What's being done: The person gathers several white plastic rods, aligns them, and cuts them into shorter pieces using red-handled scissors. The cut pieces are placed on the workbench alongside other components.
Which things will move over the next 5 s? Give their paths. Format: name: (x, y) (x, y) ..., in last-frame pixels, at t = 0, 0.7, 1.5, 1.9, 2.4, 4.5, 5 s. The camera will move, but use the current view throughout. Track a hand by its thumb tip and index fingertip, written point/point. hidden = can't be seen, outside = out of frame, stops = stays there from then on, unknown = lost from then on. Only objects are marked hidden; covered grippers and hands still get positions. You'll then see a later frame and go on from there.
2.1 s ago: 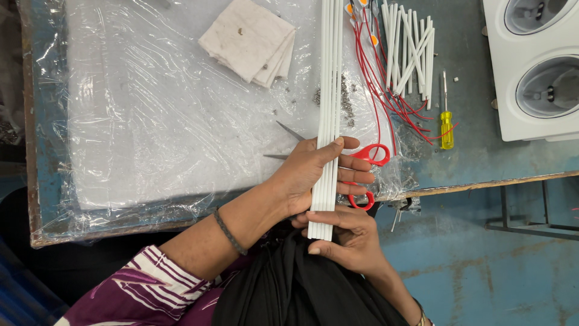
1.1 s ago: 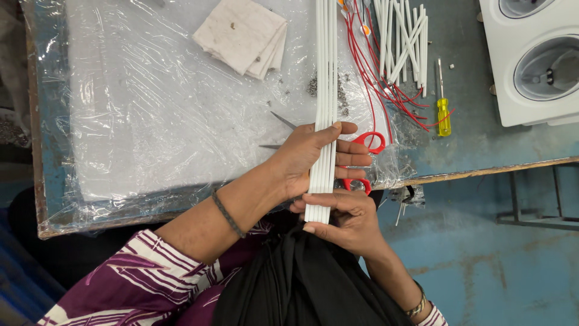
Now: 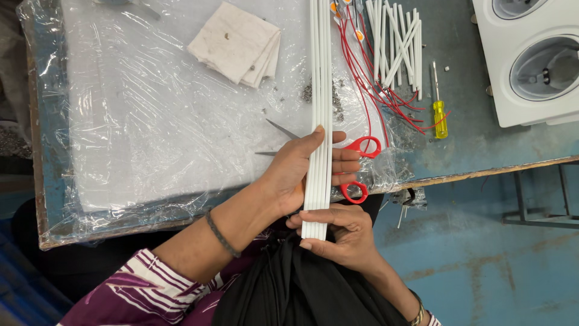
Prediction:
bundle of long white rods: (321, 104) (323, 102) (323, 102) (321, 97) (324, 94) (301, 97) (305, 63)
left hand: (319, 127)/(345, 138) (325, 130)/(345, 141) (326, 124)/(340, 139) (324, 113)/(339, 127) (327, 109)/(341, 124) (303, 105)/(314, 122) (305, 108)/(315, 124)
right hand: (304, 242)/(302, 213) (304, 242)/(301, 212) (306, 237)/(302, 207) (306, 228)/(300, 198) (308, 226)/(303, 193) outside/(469, 306) (348, 197)/(363, 143)

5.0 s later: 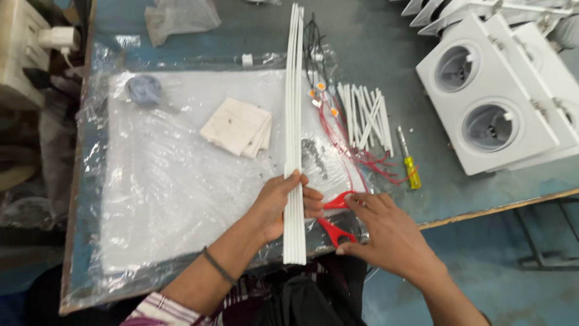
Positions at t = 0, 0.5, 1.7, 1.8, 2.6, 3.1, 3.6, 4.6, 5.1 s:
bundle of long white rods: (293, 134) (296, 145) (226, 172) (225, 174) (240, 171) (247, 188) (239, 188) (240, 181) (241, 181)
red-handled scissors: (321, 214) (319, 214) (382, 223) (376, 221) (349, 257) (274, 279) (260, 287) (248, 288) (247, 290)
left hand: (296, 169)/(306, 183) (300, 169)/(311, 181) (212, 211)/(218, 230) (211, 211)/(216, 232) (222, 226)/(227, 246) (220, 267)/(223, 294) (205, 276)/(206, 304) (195, 274)/(194, 305) (194, 275)/(190, 304)
right hand: (341, 248)/(349, 197) (347, 241)/(349, 197) (365, 271)/(359, 250) (364, 273)/(357, 252) (364, 287)/(360, 273) (301, 310)/(321, 298) (283, 319)/(310, 312) (267, 325)/(301, 316) outside/(296, 323)

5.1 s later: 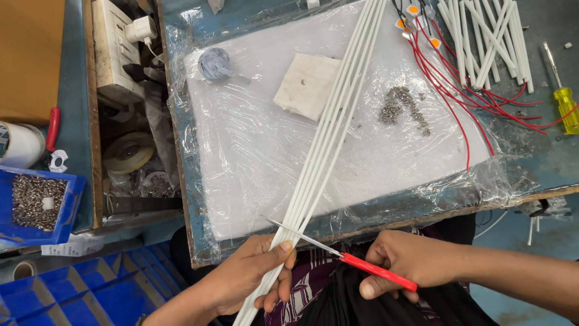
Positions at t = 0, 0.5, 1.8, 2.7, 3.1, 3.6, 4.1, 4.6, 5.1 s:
bundle of long white rods: (324, 149) (325, 152) (324, 153) (325, 149) (351, 89) (351, 89) (351, 89) (351, 89) (333, 119)
red-handled scissors: (338, 254) (340, 255) (339, 262) (339, 264) (341, 255) outside outside outside (572, 162)
bunch of short white rod pieces: hidden hidden hidden hidden (258, 279) (339, 171) (460, 46) stops
single short white rod: hidden hidden hidden hidden hidden hidden hidden (409, 42) (289, 150)
left hand: (288, 239)/(288, 265) (290, 241)/(288, 269) (290, 249)/(286, 275) (283, 246)/(281, 272) (281, 243)/(280, 267) (351, 107)/(356, 130) outside/(455, 9) outside (330, 160)/(286, 147)
right hand: (364, 295)/(394, 289) (368, 293)/(397, 286) (371, 300)/(395, 289) (366, 302)/(396, 292) (367, 296)/(385, 288) outside/(487, 193) outside/(517, 205) outside/(491, 200) (550, 220)/(473, 184)

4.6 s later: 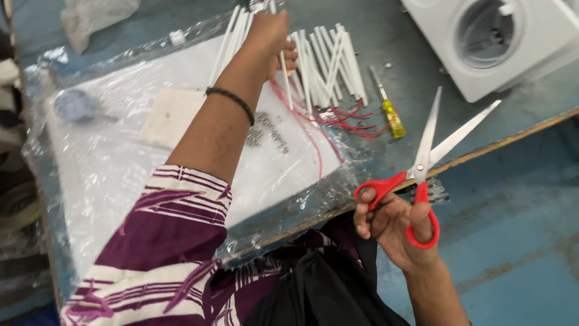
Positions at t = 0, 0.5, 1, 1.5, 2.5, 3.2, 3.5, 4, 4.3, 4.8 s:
bundle of long white rods: (226, 54) (222, 141) (239, 140) (177, 147) (471, 18) outside (543, 1) (531, 53) (490, 73) (485, 79)
red-handled scissors: (420, 170) (380, 163) (367, 182) (288, 188) (262, 194) stops
single short white rod: (284, 68) (157, 189) (225, 222) stops
left hand: (288, 9)/(290, 25) (216, 185)/(178, 178) (221, 162)/(218, 164) (178, 172)/(170, 176) (482, 60)/(478, 29) (415, 141)/(404, 123) (415, 146)/(400, 135) (430, 147)/(430, 127) (441, 146)/(439, 125) (366, 127)/(373, 71)
right hand: (434, 207)/(367, 200) (386, 213)/(346, 188) (371, 225)/(359, 190) (336, 182)/(338, 158) unknown

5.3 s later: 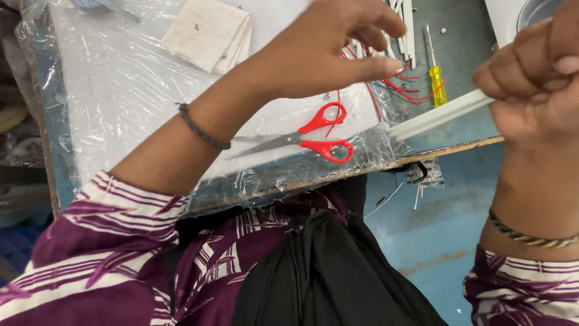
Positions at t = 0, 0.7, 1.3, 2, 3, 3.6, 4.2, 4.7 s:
bundle of long white rods: (534, 80) (447, 66) outside (249, 4) (253, 10) (273, 43) (275, 50) (278, 56)
left hand: (393, 72)/(399, 34) (383, 73)/(426, 139) (370, 90)/(382, 124) (259, 21)/(274, 36) (274, 49)/(287, 64) (278, 56)/(294, 74) (280, 62)/(303, 76) (278, 47)/(304, 55)
right hand: (573, 20)/(568, 71) outside/(526, 19) outside/(438, 25) (292, 131)/(283, 97) (288, 136)/(281, 113) (286, 150)/(277, 130) (290, 155)/(283, 139) (293, 163)/(285, 146)

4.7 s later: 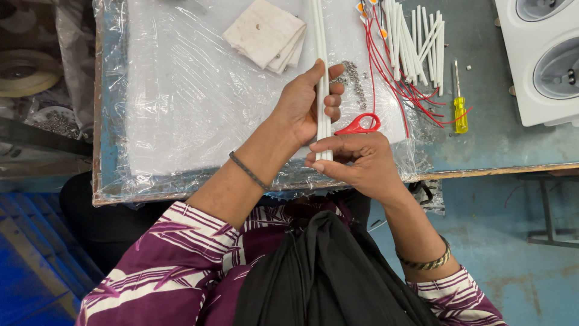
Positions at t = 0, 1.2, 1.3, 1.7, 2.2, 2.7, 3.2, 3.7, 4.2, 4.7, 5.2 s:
bundle of long white rods: (321, 65) (319, 76) (320, 76) (321, 83) (323, 71) (324, 70) (325, 66) (320, 65) (319, 54) (320, 63) (317, 87)
left hand: (319, 58)/(341, 69) (310, 80)/(335, 89) (310, 85)/(335, 95) (316, 93)/(332, 107) (323, 90)/(330, 106) (324, 85)/(333, 102) (323, 76)/(337, 92) (319, 66)/(333, 84) (318, 75)/(332, 90) (318, 80)/(331, 94) (308, 95)/(328, 105)
right hand: (319, 165)/(314, 148) (312, 181)/(309, 171) (311, 186)/(308, 176) (313, 200)/(311, 187) (315, 198)/(313, 181) (320, 196)/(313, 173) (323, 184)/(316, 162) (313, 178)/(309, 152) (310, 183)/(309, 157) (312, 184)/(309, 161) (307, 203)/(306, 182)

